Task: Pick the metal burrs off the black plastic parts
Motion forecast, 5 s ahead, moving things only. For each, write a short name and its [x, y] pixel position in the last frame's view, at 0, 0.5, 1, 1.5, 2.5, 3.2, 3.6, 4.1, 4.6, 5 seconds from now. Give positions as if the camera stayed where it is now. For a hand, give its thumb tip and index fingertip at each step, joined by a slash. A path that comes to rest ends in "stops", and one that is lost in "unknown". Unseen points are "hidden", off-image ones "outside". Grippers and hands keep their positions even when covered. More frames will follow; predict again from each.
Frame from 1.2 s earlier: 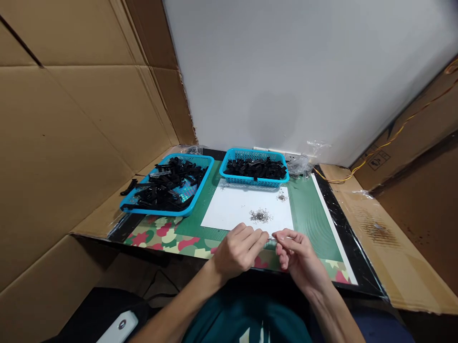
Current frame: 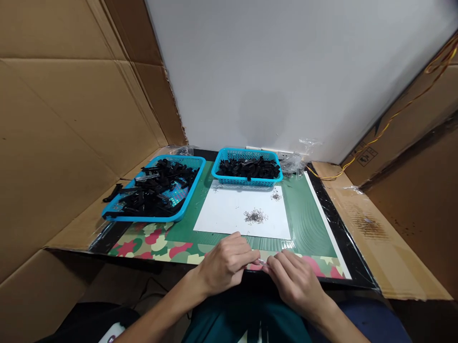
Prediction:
small clear-handled pick tool: [260, 263] [272, 270] [270, 250] [291, 239] [287, 207] [288, 212] [298, 210] [280, 213] [281, 211] [286, 209]
black plastic part: hidden [257, 270] hidden hidden [233, 178] hidden hidden hidden hidden hidden
black plastic part: hidden hidden hidden hidden hidden hidden hidden [158, 186] [243, 217] [244, 215]
left hand: [250, 253]/[256, 263] [257, 266]/[261, 273] [273, 263]/[267, 277] [281, 238]/[287, 266] [237, 177]/[234, 176] unknown
right hand: [268, 266]/[268, 275] [287, 258]/[269, 266] [279, 255]/[277, 239] [287, 238]/[276, 228] [278, 206]/[281, 219] [279, 211]/[277, 217] [291, 208]/[285, 216] [270, 218]/[268, 219] [271, 218]/[269, 218] [272, 216]/[274, 219]

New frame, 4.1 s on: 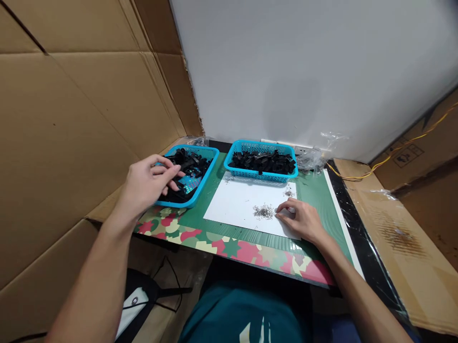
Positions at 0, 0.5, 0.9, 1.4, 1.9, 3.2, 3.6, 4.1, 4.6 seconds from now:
small clear-handled pick tool: [290, 210] [291, 208] [297, 206] [318, 224] [311, 228] [297, 243] [300, 248] [294, 241] [299, 239]
black plastic part: [170, 171] [251, 209] [251, 207] [275, 211] [275, 218] [276, 214] [280, 219] [278, 216] [281, 220]
left hand: [182, 168]/[174, 170] [249, 208]/[250, 204] [250, 202]/[249, 205] [278, 212]/[282, 221] [284, 220]/[281, 229] [275, 218]/[275, 211] [276, 221]/[278, 215] [274, 219]/[276, 215] [271, 214]/[280, 217]
right hand: [279, 214]/[277, 214] [280, 213]/[278, 213] [281, 211]/[284, 215] [288, 221]/[290, 224] [283, 226]/[282, 228] [281, 229]/[280, 239] [281, 236]/[281, 245] [279, 230]/[274, 236] [299, 224]/[279, 225]

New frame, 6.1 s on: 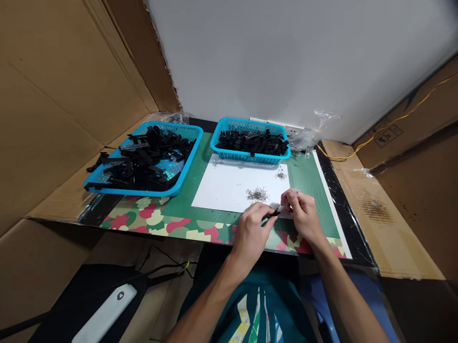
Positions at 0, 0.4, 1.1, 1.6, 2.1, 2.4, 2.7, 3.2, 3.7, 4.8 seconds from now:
small clear-handled pick tool: [285, 204] [283, 208] [288, 205] [291, 202] [298, 206] [308, 206] [313, 226] [313, 229] [308, 238] [305, 209]
black plastic part: [270, 215] [272, 214] [283, 210] [279, 212] [277, 212] [275, 207] [275, 206] [279, 210] [280, 210] [275, 203]
left hand: [274, 217]/[276, 215] [274, 216]/[279, 213] [275, 215]/[278, 208] [275, 215]/[281, 210] [274, 215]/[280, 211] [275, 215]/[277, 213] [270, 217]/[275, 220] [270, 221]/[278, 225] [269, 221]/[278, 226] [275, 216]/[277, 214]
right hand: [287, 191]/[282, 207] [288, 196]/[285, 212] [303, 186]/[301, 203] [282, 206]/[280, 212] [282, 207]/[278, 210] [287, 205]/[285, 208] [284, 215]/[280, 216] [285, 222]/[280, 222] [287, 224]/[283, 226] [300, 210]/[283, 204]

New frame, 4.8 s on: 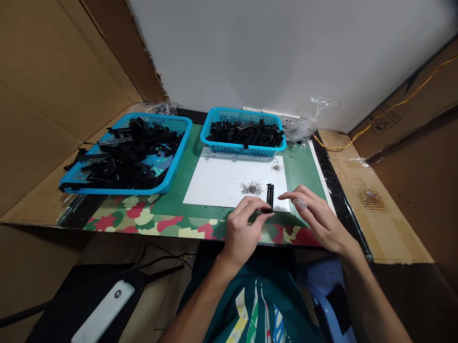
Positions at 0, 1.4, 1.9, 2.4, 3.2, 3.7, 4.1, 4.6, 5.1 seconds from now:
small clear-handled pick tool: [300, 204] [283, 194] [294, 171] [278, 186] [279, 186] [272, 187] [267, 188] [271, 197] [273, 190]
black plastic part: [270, 198] [271, 208] [253, 188] [244, 188] [242, 183] [248, 187] [250, 190] [249, 193] [242, 187]
left hand: [270, 211]/[272, 210] [268, 211]/[275, 209] [252, 198]/[247, 194] [245, 198]/[241, 193] [250, 199]/[250, 199] [254, 202]/[259, 203] [257, 204]/[258, 206] [251, 208]/[259, 204] [250, 204]/[256, 193]
right hand: [295, 204]/[278, 199] [278, 193]/[276, 207] [294, 168]/[289, 185] [265, 190]/[263, 192] [267, 190]/[266, 192] [261, 195]/[265, 200] [254, 197]/[257, 202] [257, 200]/[260, 209] [263, 194]/[267, 204]

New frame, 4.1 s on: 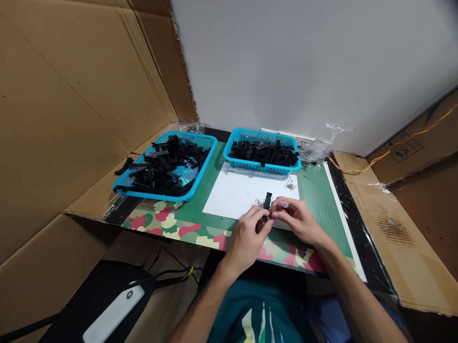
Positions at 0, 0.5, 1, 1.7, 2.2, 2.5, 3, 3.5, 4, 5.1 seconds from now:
small clear-handled pick tool: [283, 204] [287, 213] [288, 206] [316, 177] [304, 179] [309, 179] [306, 182] [306, 182] [311, 193] [313, 181]
black plastic part: [266, 204] [265, 206] [259, 201] [258, 190] [283, 162] [290, 168] [292, 170] [289, 171] [291, 175] [285, 181]
left hand: [273, 218]/[274, 221] [267, 221]/[274, 218] [266, 218]/[272, 207] [262, 205]/[269, 205] [280, 174]/[284, 174] [294, 184]/[295, 181] [296, 186]/[293, 187] [297, 184]/[290, 185] [297, 188]/[288, 190] [285, 188]/[290, 178]
right hand: [271, 211]/[273, 216] [273, 214]/[275, 223] [278, 209]/[282, 219] [303, 182]/[304, 186] [300, 182]/[302, 186] [302, 183]/[302, 187] [299, 185]/[296, 189] [293, 181]/[292, 184] [293, 189]/[288, 189] [298, 179]/[298, 186]

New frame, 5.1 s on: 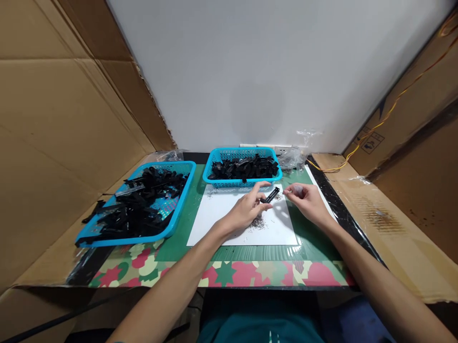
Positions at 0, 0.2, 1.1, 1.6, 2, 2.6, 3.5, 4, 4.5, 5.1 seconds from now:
small clear-handled pick tool: [298, 191] [296, 194] [286, 196] [291, 193] [295, 188] [288, 195] [293, 190] [287, 195] [300, 184] [292, 188]
black plastic part: [271, 195] [272, 199] [272, 204] [272, 204] [273, 205] [274, 206] [266, 192] [271, 187] [263, 187] [268, 190]
left hand: [272, 203]/[275, 192] [270, 205]/[274, 198] [276, 208]/[275, 210] [275, 207]/[274, 211] [276, 209]/[278, 209] [276, 210]/[277, 213] [273, 199]/[277, 198] [274, 200]/[275, 204] [268, 191]/[270, 190] [271, 197]/[273, 202]
right hand: [283, 191]/[285, 198] [282, 194]/[288, 203] [280, 201]/[284, 206] [284, 194]/[286, 203] [290, 184]/[286, 196] [284, 187]/[284, 200] [292, 181]/[285, 195] [282, 189]/[277, 200] [298, 179]/[297, 193] [287, 192]/[287, 195]

